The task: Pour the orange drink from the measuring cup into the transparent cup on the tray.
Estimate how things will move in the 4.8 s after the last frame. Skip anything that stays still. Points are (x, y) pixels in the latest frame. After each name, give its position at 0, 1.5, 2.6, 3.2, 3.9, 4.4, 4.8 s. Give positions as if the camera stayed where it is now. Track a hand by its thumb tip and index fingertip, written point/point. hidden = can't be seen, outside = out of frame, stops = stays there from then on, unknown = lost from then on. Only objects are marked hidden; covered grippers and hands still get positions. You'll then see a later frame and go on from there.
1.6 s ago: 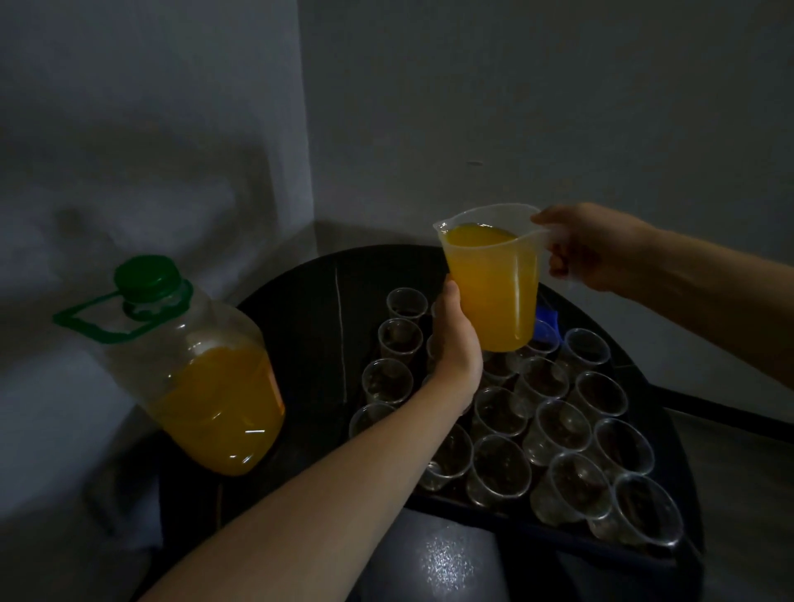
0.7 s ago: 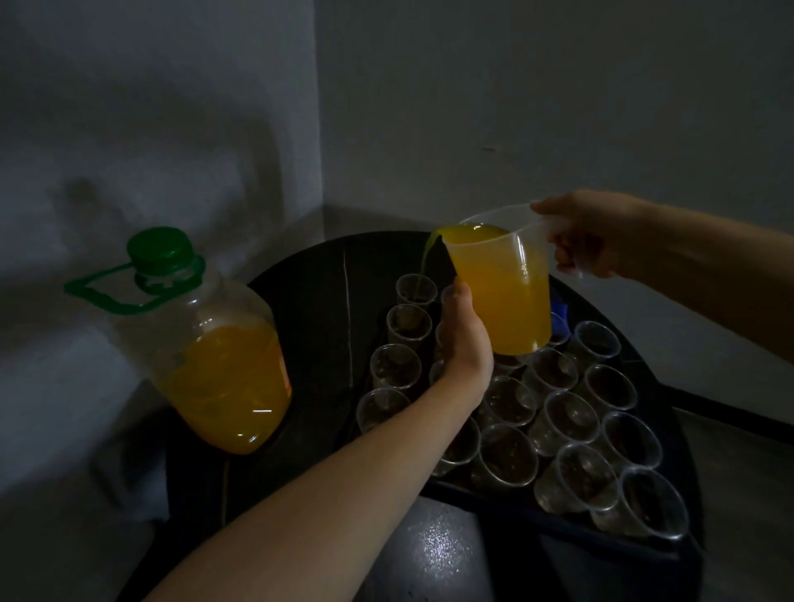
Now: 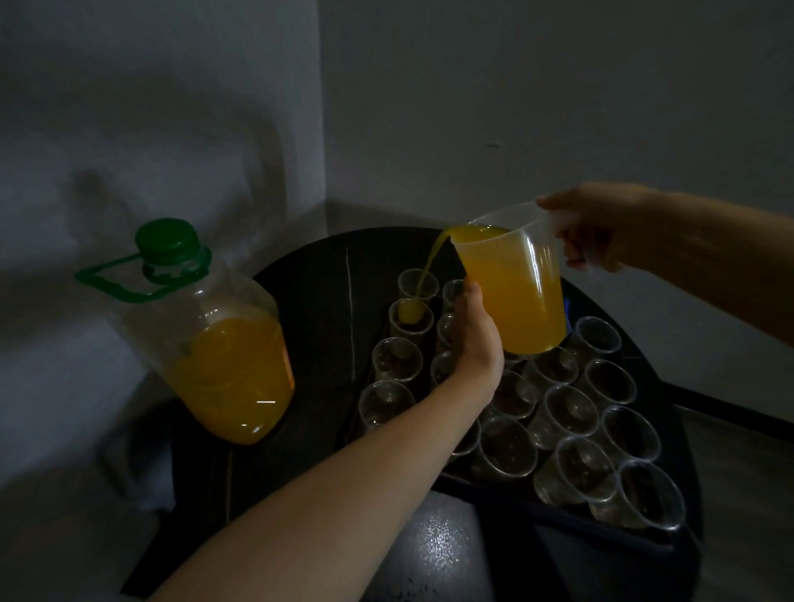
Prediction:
clear plastic measuring cup: (511, 278) (519, 280) (505, 263) (504, 290) (515, 305) (520, 310) (526, 312)
left hand: (474, 282)/(481, 281) (479, 283)/(487, 282) (470, 266)/(470, 268) (472, 294)/(459, 284) (478, 316)/(478, 309) (484, 319)/(485, 309) (487, 325)/(488, 314)
right hand: (542, 207)/(558, 233) (540, 208)/(558, 230) (544, 199)/(555, 212) (543, 223)/(551, 235) (538, 231)/(553, 251) (539, 232)/(565, 257) (544, 233)/(569, 260)

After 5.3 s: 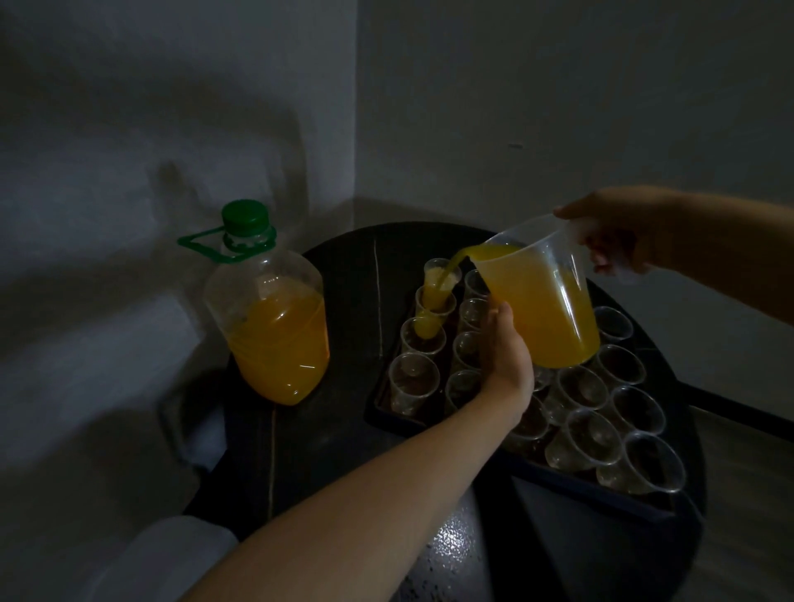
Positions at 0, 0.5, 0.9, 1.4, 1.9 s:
clear plastic measuring cup: (540, 290) (539, 294) (541, 293) (535, 287) (525, 276)

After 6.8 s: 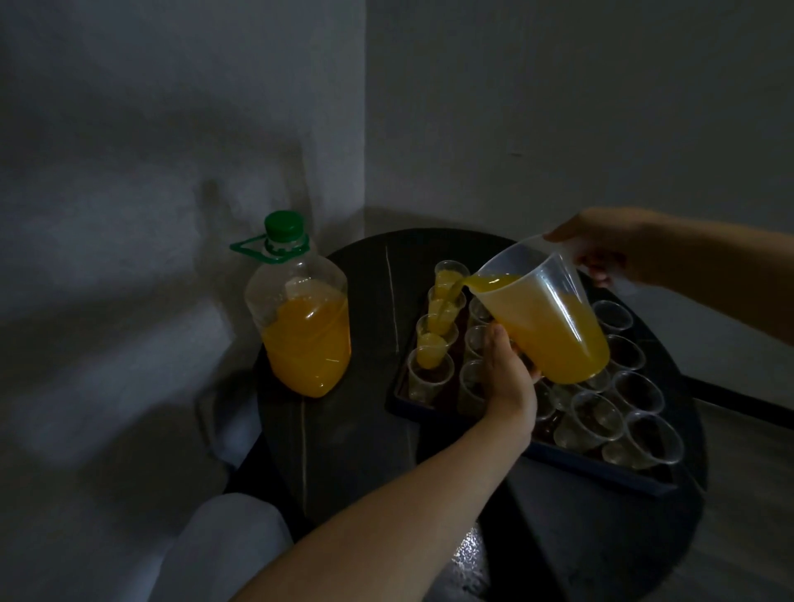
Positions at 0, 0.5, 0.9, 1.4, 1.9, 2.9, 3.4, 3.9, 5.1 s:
clear plastic measuring cup: (542, 309) (547, 316) (548, 316) (545, 316) (534, 309) (532, 352) (529, 356) (533, 364) (533, 367)
right hand: (546, 241)/(559, 258) (551, 244)/(566, 262) (553, 242)/(568, 261) (547, 242)/(562, 262) (551, 240)/(565, 254) (545, 277)/(554, 293) (535, 282)/(545, 300) (535, 291)/(549, 306) (534, 297)/(553, 315)

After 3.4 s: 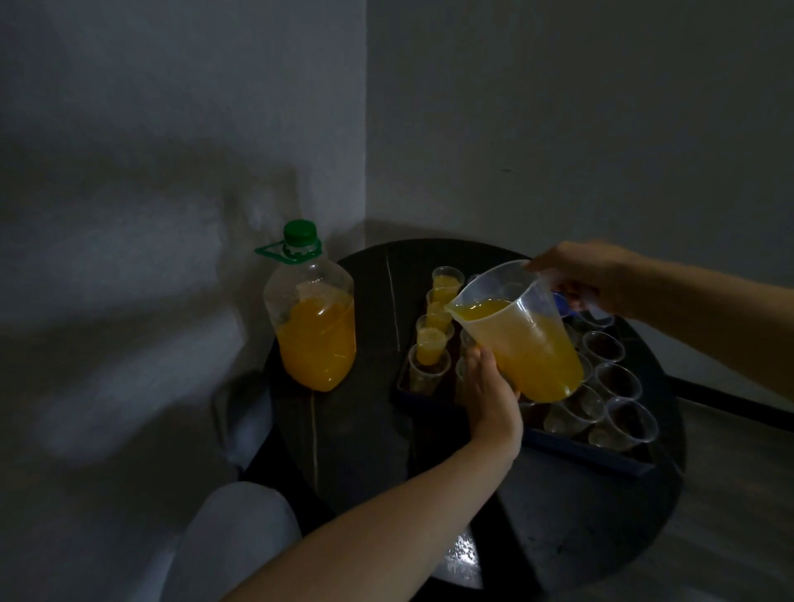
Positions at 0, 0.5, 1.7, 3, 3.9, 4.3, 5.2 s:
left hand: (486, 345)/(472, 335) (497, 336)/(478, 341) (501, 352)/(484, 347) (500, 345)/(489, 345) (500, 358)/(490, 345) stops
right hand: (524, 266)/(534, 283) (525, 273)/(537, 286) (524, 278)/(540, 293) (528, 277)/(540, 290) (522, 279)/(534, 292) stops

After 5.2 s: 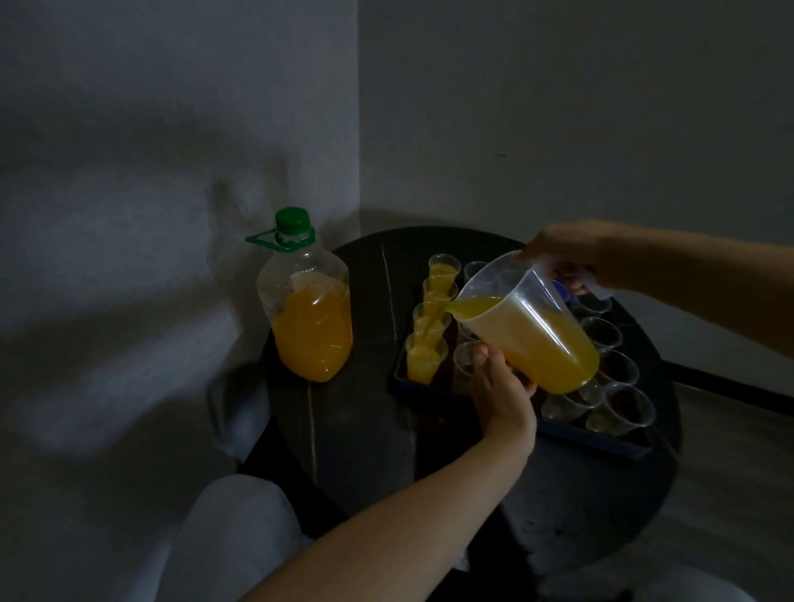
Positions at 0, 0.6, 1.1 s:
clear plastic measuring cup: (526, 323) (532, 280) (550, 258)
left hand: (495, 345)/(486, 331) (504, 299)/(490, 288) (520, 269)/(515, 261)
right hand: (517, 261)/(530, 273) (554, 217)/(566, 233) (573, 204)/(580, 215)

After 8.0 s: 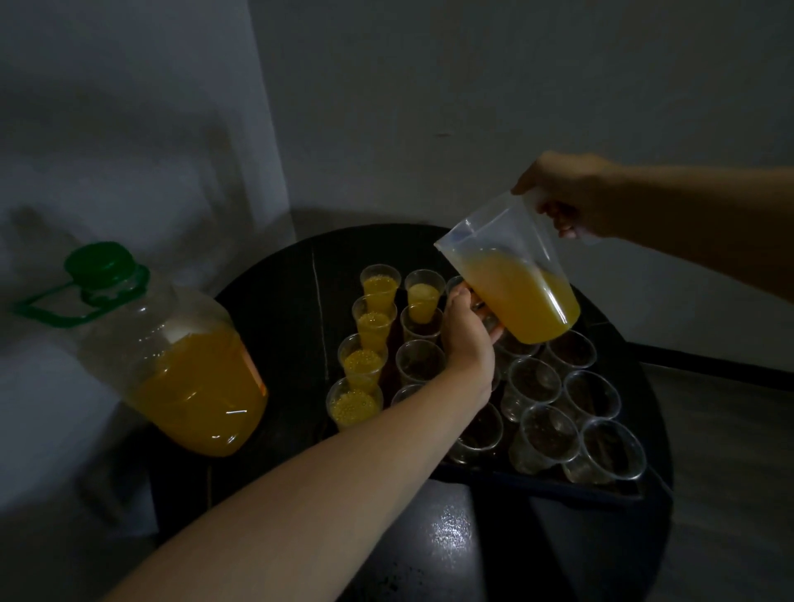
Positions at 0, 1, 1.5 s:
clear plastic measuring cup: (511, 269) (528, 306) (534, 310)
left hand: (461, 286)/(473, 276) (477, 329)/(484, 316) (484, 335)/(492, 322)
right hand: (518, 190)/(531, 202) (524, 222)/(541, 236) (517, 226)/(537, 240)

